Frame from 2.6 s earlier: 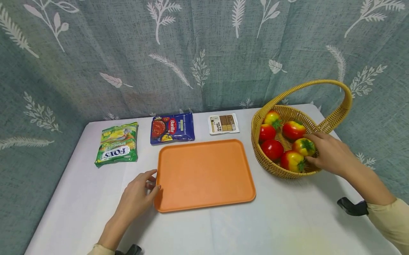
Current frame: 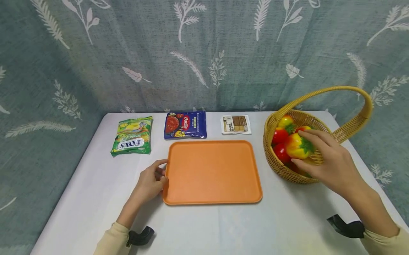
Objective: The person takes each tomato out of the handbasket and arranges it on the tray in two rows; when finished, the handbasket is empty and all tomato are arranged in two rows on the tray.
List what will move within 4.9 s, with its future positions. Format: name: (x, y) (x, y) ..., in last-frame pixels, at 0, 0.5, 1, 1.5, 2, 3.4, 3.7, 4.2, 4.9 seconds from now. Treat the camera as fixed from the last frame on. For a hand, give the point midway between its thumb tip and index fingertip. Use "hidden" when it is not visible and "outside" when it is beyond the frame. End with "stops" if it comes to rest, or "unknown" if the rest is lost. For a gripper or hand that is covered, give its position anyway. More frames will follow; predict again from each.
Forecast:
yellow-red tomato: (298, 146) (277, 148) (260, 159) (251, 172) (251, 178) (244, 182) stops
right hand: (290, 148) (267, 150) (251, 161) (242, 173) (242, 179) (234, 183) (234, 183) (242, 180) (256, 172)

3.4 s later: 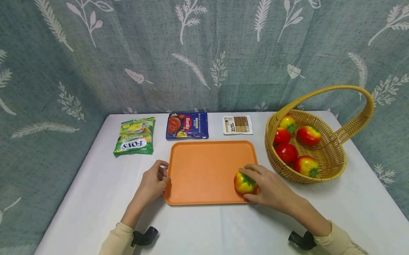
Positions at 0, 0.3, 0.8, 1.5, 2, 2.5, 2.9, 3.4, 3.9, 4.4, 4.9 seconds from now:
yellow-red tomato: (306, 167) (306, 167) (306, 167) (306, 167) (306, 167) (306, 167) (306, 167) (305, 164) (306, 163) (306, 163) (309, 157)
right hand: (236, 183) (236, 183) (244, 180) (258, 172) (276, 168) (291, 158) (297, 156) (298, 162) (294, 161) (294, 161) (297, 157)

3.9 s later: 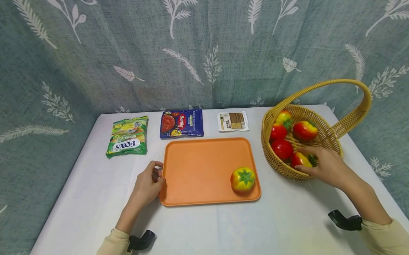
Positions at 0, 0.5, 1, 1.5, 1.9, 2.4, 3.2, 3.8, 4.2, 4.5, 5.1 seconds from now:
yellow-red tomato: (303, 161) (303, 161) (306, 155) (311, 154) (311, 152) (308, 151) (297, 153) (286, 155) (276, 156) (271, 157) (260, 159)
right hand: (290, 158) (290, 157) (294, 153) (299, 153) (301, 150) (297, 151) (285, 152) (273, 155) (264, 156) (259, 157) (248, 159)

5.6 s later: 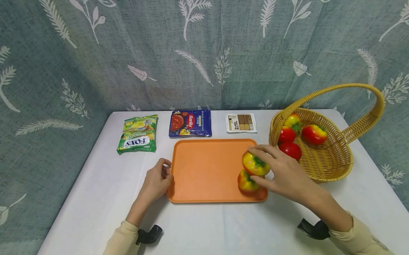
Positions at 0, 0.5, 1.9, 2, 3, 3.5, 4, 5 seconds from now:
yellow-red tomato: (256, 163) (246, 165) (219, 175) (219, 175) (215, 179) (215, 178) stops
right hand: (244, 164) (234, 167) (207, 176) (207, 177) (203, 180) (203, 179) (207, 172) (228, 166)

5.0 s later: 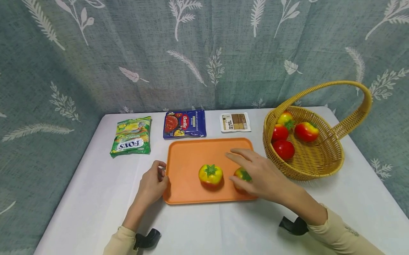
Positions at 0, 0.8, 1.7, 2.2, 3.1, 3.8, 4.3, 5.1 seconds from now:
right hand: (222, 166) (241, 161) (257, 157) (264, 152) (275, 146) (276, 150) stops

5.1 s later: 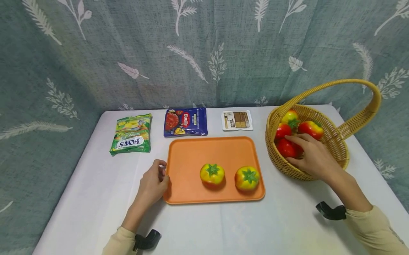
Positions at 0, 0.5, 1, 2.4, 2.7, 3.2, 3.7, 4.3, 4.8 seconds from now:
red tomato: (288, 147) (293, 146) (293, 147) (297, 148) (297, 149) (292, 150) (278, 152) (259, 152) (246, 156)
right hand: (280, 149) (285, 147) (285, 147) (288, 148) (288, 149) (283, 150) (269, 153) (252, 153) (238, 157)

